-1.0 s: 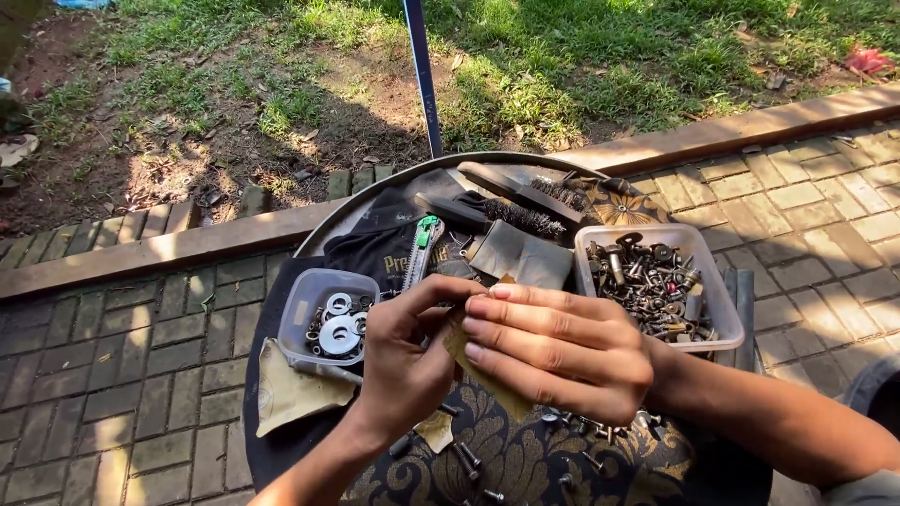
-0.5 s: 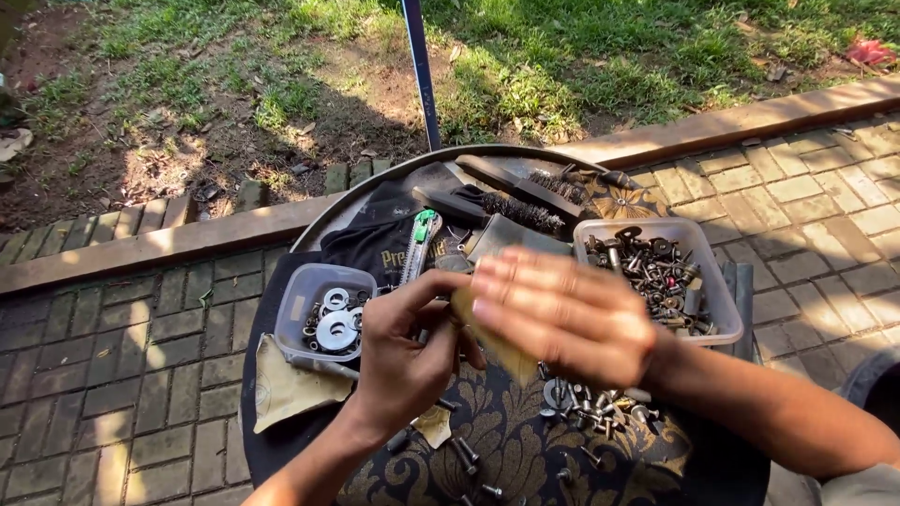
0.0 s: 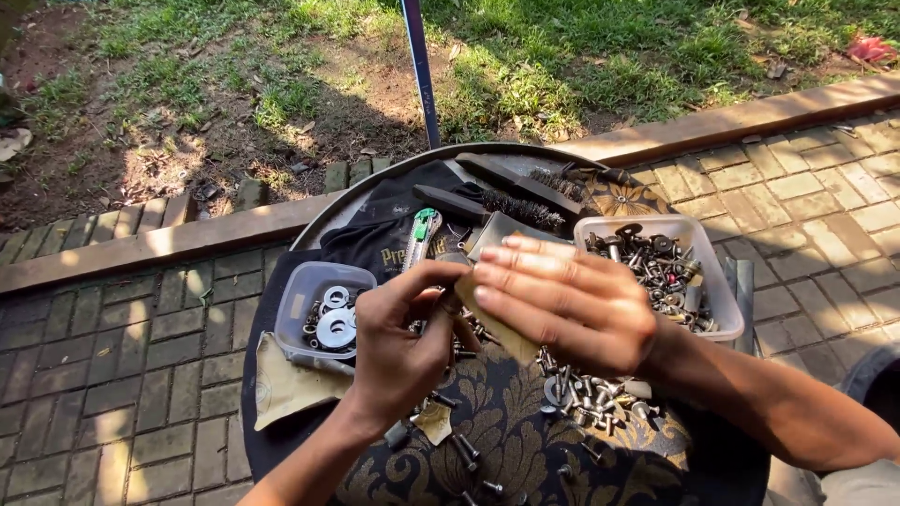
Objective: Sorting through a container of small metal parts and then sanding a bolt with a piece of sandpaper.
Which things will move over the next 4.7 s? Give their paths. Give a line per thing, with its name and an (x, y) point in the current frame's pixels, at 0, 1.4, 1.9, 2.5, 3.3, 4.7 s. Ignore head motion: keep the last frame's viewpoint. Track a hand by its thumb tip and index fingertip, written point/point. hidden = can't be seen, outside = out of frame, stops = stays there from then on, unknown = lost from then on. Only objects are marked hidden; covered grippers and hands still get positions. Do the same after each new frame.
yellow piece of sandpaper: (496, 325) (503, 320) (497, 328) (501, 333) (485, 373) (491, 364)
left hand: (457, 305)/(473, 282) (461, 309)/(476, 300) stops
right hand: (498, 326)/(478, 294) (504, 320)/(484, 287) (486, 327)/(480, 298) (494, 313)/(481, 295) (501, 367)/(465, 346) (493, 387)/(468, 336)

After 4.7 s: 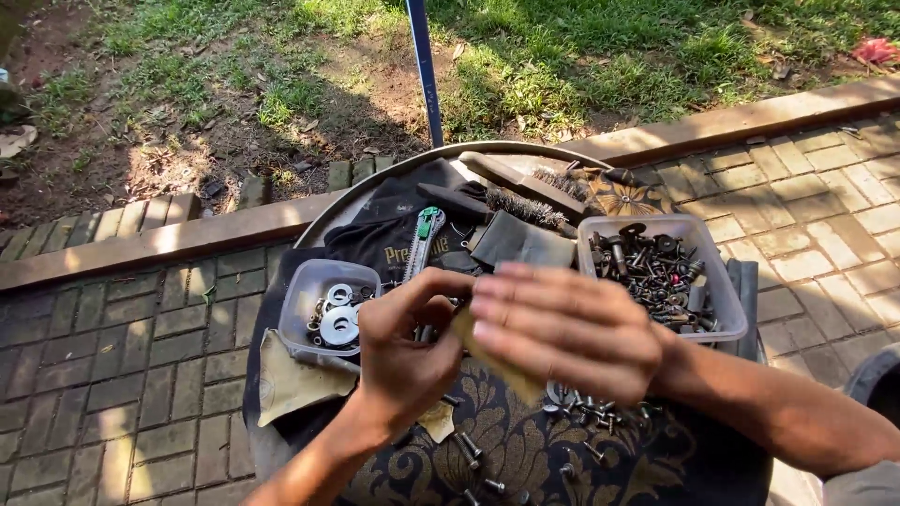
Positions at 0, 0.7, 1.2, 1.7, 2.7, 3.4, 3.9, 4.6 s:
yellow piece of sandpaper: (496, 361) (506, 342) (507, 318) (513, 310) (497, 350) (495, 364) (497, 357) (514, 283)
left hand: (477, 303)/(484, 296) (473, 315)/(487, 306) (479, 309)/(482, 306) (495, 313)/(490, 312) (471, 315)/(488, 296) (473, 311)/(491, 295) (463, 318)/(491, 296) (477, 296)/(482, 289)
right hand: (498, 385)/(474, 333) (493, 331)/(488, 304) (491, 304)/(490, 289) (547, 321)/(497, 281) (496, 353)/(481, 321) (492, 363)/(478, 335) (490, 356)/(482, 325) (531, 283)/(501, 266)

